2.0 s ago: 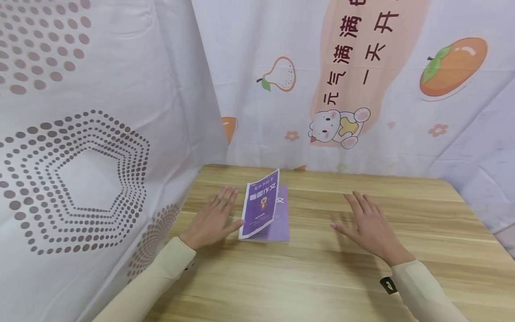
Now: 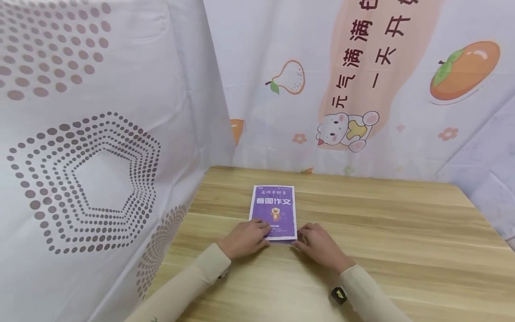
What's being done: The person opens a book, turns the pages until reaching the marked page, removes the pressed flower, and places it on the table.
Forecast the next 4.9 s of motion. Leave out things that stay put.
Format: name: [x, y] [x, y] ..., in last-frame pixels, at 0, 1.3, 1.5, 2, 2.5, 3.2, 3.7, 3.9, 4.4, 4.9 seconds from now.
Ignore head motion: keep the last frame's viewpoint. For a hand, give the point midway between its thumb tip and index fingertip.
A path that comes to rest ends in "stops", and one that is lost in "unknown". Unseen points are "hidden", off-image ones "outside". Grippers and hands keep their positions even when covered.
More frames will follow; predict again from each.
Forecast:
purple paperback book: [273, 214] [275, 215] [272, 216] [263, 215] [258, 214] stops
left hand: [269, 239] [256, 209] [253, 210] [249, 229] [248, 232] [259, 239] [251, 214] [250, 211] [251, 230] [250, 233]

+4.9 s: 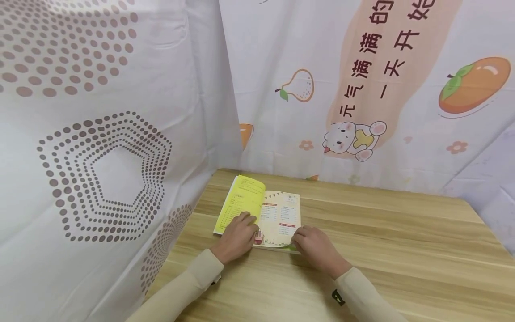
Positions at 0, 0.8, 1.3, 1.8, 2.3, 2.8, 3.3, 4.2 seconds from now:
left hand: [253, 235] [259, 242] [254, 214] [252, 237] [255, 238] [260, 247] [258, 237] [246, 213]
right hand: [292, 247] [291, 238] [292, 244] [292, 251] [292, 247] [292, 247] [291, 232] [292, 250]

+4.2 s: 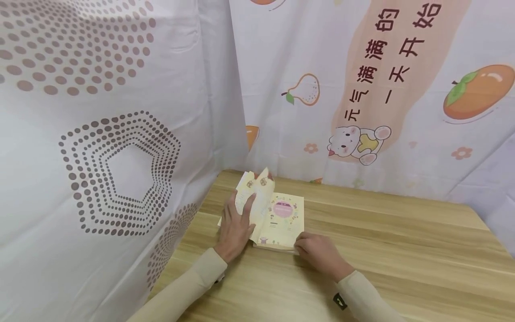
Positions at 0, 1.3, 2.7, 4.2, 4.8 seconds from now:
left hand: [251, 212] [261, 242] [252, 222] [266, 243] [256, 216]
right hand: [295, 251] [294, 248] [292, 252] [292, 244] [294, 241]

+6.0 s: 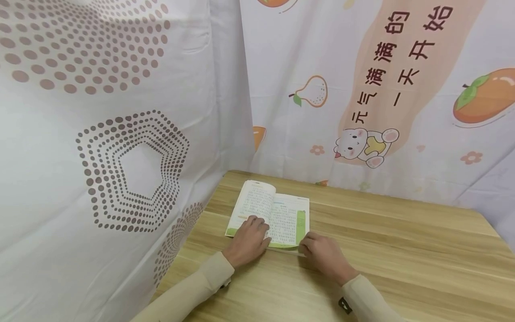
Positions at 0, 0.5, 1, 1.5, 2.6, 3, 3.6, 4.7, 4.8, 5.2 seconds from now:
left hand: [267, 237] [271, 241] [263, 216] [257, 223] [272, 241] [272, 243] [261, 214] [262, 233] [264, 236] [271, 247]
right hand: [301, 252] [300, 245] [302, 239] [299, 250] [302, 250] [300, 242] [301, 249] [303, 253] [303, 252] [301, 248]

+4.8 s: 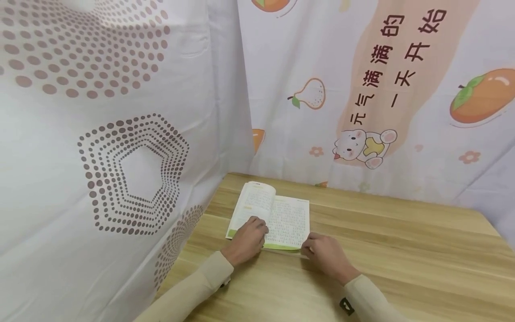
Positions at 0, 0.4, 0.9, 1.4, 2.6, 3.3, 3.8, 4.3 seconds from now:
left hand: [264, 237] [271, 249] [263, 226] [256, 224] [268, 241] [262, 223] [253, 221] [257, 232]
right hand: [303, 254] [301, 250] [301, 240] [299, 253] [304, 250] [303, 238] [300, 255] [300, 252]

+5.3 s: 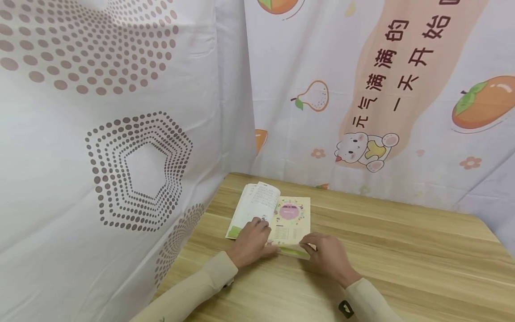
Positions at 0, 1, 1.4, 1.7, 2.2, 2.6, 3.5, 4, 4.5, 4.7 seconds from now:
left hand: [271, 246] [262, 220] [263, 238] [265, 243] [267, 242] [268, 246] [263, 218] [260, 233] [262, 236] [266, 240]

